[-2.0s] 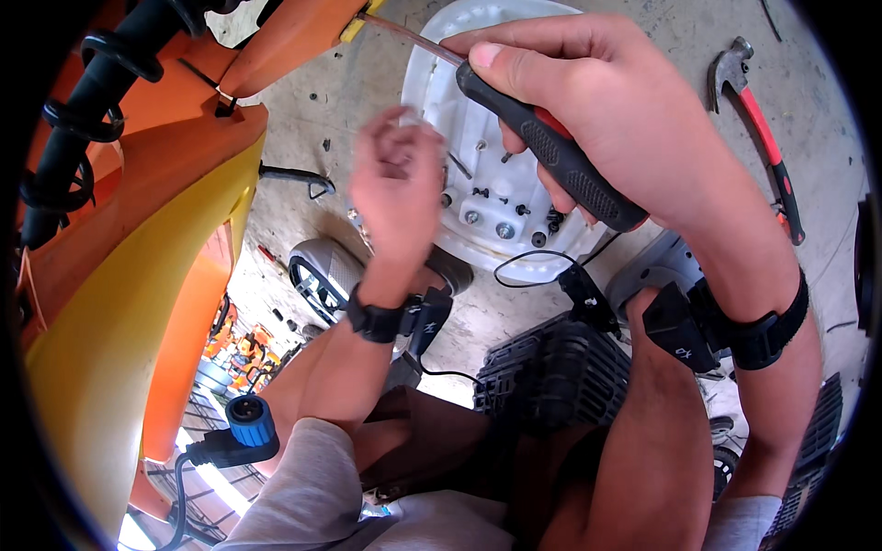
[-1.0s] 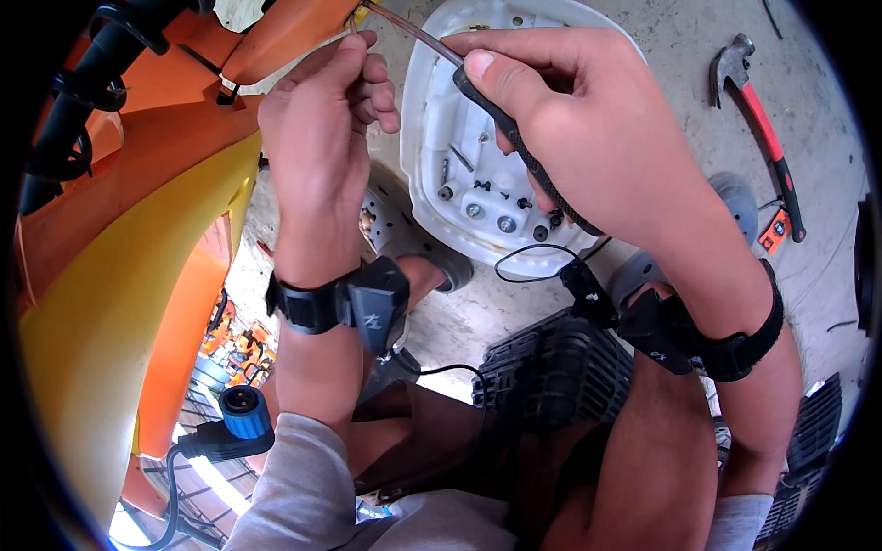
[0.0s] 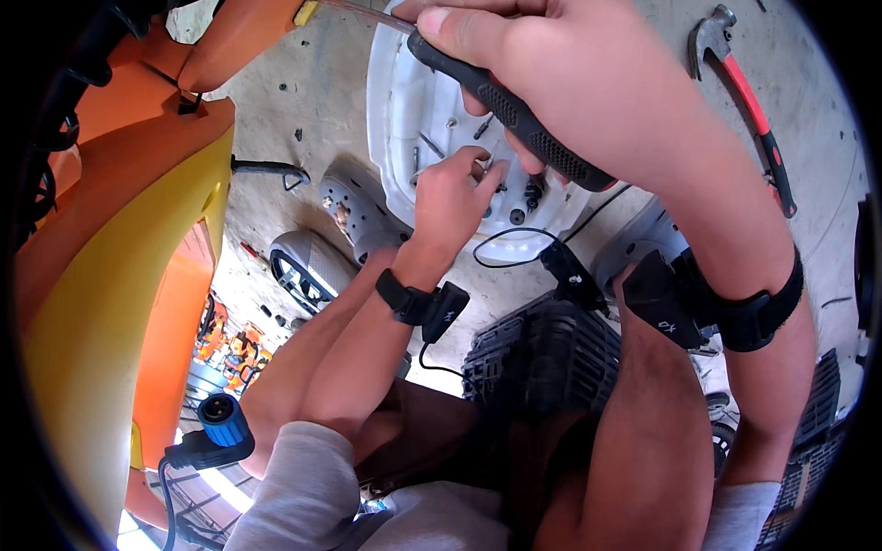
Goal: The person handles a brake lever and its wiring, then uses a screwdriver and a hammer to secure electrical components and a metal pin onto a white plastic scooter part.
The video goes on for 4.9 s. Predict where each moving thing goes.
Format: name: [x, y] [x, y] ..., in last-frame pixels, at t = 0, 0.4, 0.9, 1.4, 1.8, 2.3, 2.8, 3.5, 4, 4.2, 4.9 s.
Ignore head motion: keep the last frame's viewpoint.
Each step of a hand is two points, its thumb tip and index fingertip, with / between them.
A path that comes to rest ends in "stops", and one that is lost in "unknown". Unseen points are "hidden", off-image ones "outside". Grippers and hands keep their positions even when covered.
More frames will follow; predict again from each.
black and red screwdriver: [466, 76] [460, 70] [454, 75] [453, 76] [452, 74] [451, 75] [451, 75] [481, 19] [439, 54] [419, 73] [381, 75]
small metal bolt: hidden hidden [307, 37] [296, 26] [294, 30] [298, 21] [302, 20] [298, 26] hidden hidden hidden
left hand: [498, 170]/[482, 161] [492, 140]/[480, 125] [300, 52]/[323, 48] [297, 33]/[327, 52] [287, 42]/[296, 51] [303, 39]/[293, 46] [300, 37]/[307, 56] [289, 43]/[292, 42] [292, 37]/[290, 41] [293, 39]/[294, 42] [310, 39]/[308, 51]
right hand: [470, 20]/[449, 59] [445, 4]/[419, 56] [439, 31]/[408, 31] [436, 33]/[408, 35] [439, 33]/[407, 33] [439, 33]/[409, 33] [443, 33]/[412, 32] [507, 43]/outside [468, 108]/[451, 40] [444, 122]/[427, 55] [409, 104]/[386, 145]

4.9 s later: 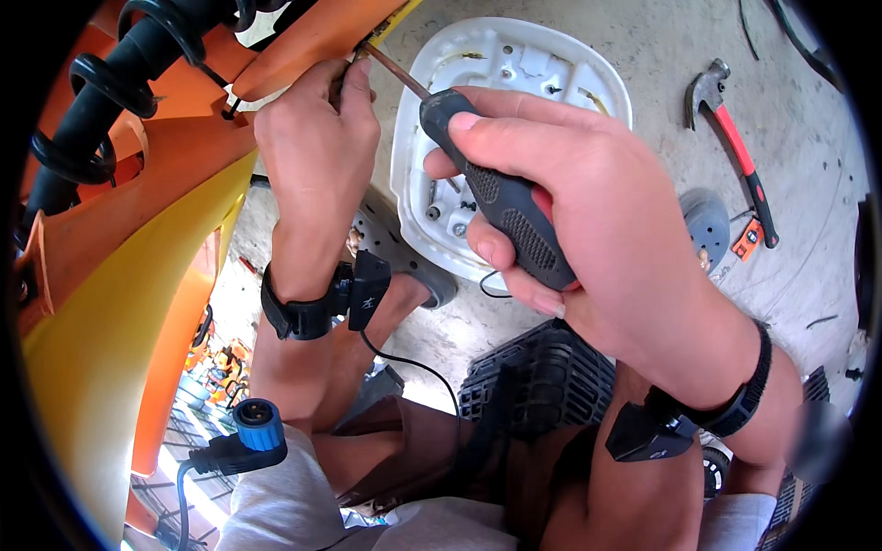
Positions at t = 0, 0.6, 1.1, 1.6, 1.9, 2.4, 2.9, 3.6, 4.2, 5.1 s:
black and red screwdriver: [455, 124] [392, 139] [401, 126] [398, 148] [330, 149] [317, 147] [293, 151] [292, 139] [337, 159] [359, 150]
bent yellow metal bracket: [405, 10] [405, 10] [405, 10] [405, 10] [405, 10] [405, 10] [405, 10] [405, 10] outside outside
left hand: [361, 69]/[355, 79] [353, 77]/[347, 82] [364, 115]/[361, 117] [363, 112]/[403, 115] [348, 122]/[349, 106] [334, 159]/[310, 151] [298, 146]/[286, 157] [276, 154]/[270, 143] [330, 168]/[315, 161] [357, 163]/[330, 173]
right hand: [478, 152]/[452, 183] [376, 159]/[380, 146] [393, 145]/[406, 110] [387, 159]/[412, 114] [381, 168]/[415, 110] [327, 71]/[315, 86] [278, 95]/[285, 91] [298, 71]/[295, 79] [338, 96]/[343, 108] [384, 35]/[399, 26]

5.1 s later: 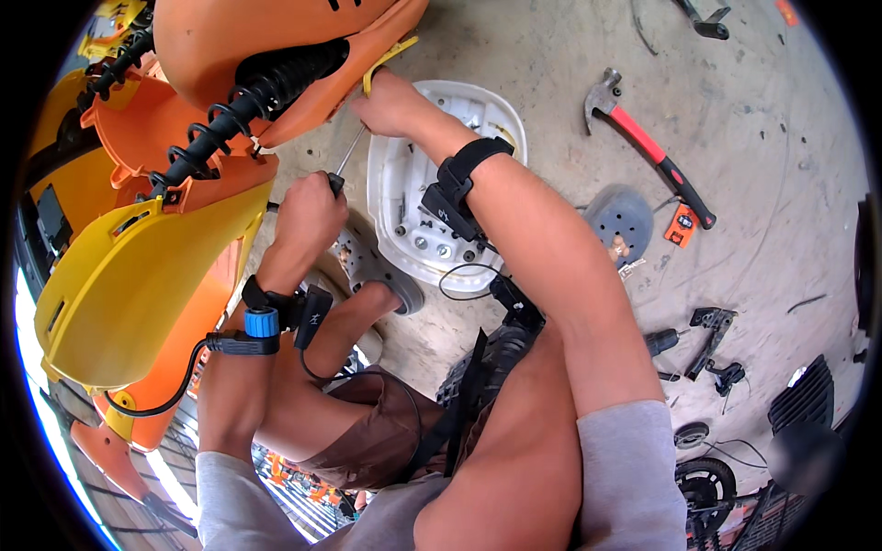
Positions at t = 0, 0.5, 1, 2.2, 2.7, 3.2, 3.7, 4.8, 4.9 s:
black and red screwdriver: [335, 180] [339, 181] [351, 172] [306, 298] [474, 239] [470, 259] [475, 270] stops
claw hammer with red and black handle: [648, 143] [648, 143] [648, 143] [648, 143] [648, 143] [648, 143] [647, 140] [481, 124] [496, 156]
bent yellow metal bracket: [376, 63] [386, 63] [386, 66] [403, 64] [397, 58] [397, 58] [404, 67] [406, 77] [409, 77]
left hand: [338, 190]/[321, 198] [341, 197]/[329, 203] [364, 187]/[340, 201] [334, 309]/[317, 290] [485, 248]/[475, 229] [480, 252]/[472, 240] [415, 87]/[415, 100] [426, 92]/[429, 106] [430, 96]/[433, 107]
right hand: [354, 101]/[367, 92] [357, 105]/[368, 95] [381, 103]/[387, 94] [405, 114]/[432, 91] [700, 245]/[705, 234] [676, 200]/[687, 181] [669, 175]/[685, 168] [504, 152]/[528, 154] [500, 169]/[522, 158]

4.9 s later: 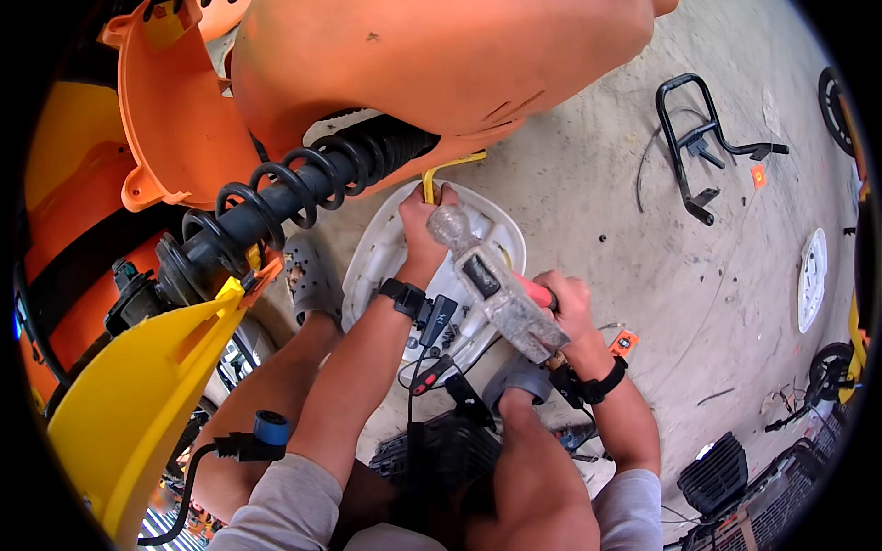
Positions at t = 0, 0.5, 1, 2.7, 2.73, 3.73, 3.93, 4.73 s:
claw hammer with red and black handle: [531, 292] [498, 245] [534, 293] [588, 311] [593, 314] [611, 322] [603, 334] [633, 342]
bent yellow metal bracket: [436, 168] [434, 169] [430, 168] [407, 166] [408, 167] [406, 143] [409, 150] [320, 412]
left hand: [443, 192]/[441, 202] [442, 190]/[437, 196] [438, 195]/[435, 200] [431, 171]/[424, 185] [433, 172]/[424, 187] [426, 167]/[420, 180] [423, 166]/[419, 176] [514, 494]/[526, 491]
right hand: [521, 298]/[533, 288] [506, 276]/[521, 279] [514, 298]/[527, 289] [579, 339]/[580, 348] [580, 341]/[581, 351] [590, 355]/[586, 366] [587, 359]/[589, 365] [613, 386]/[622, 366]

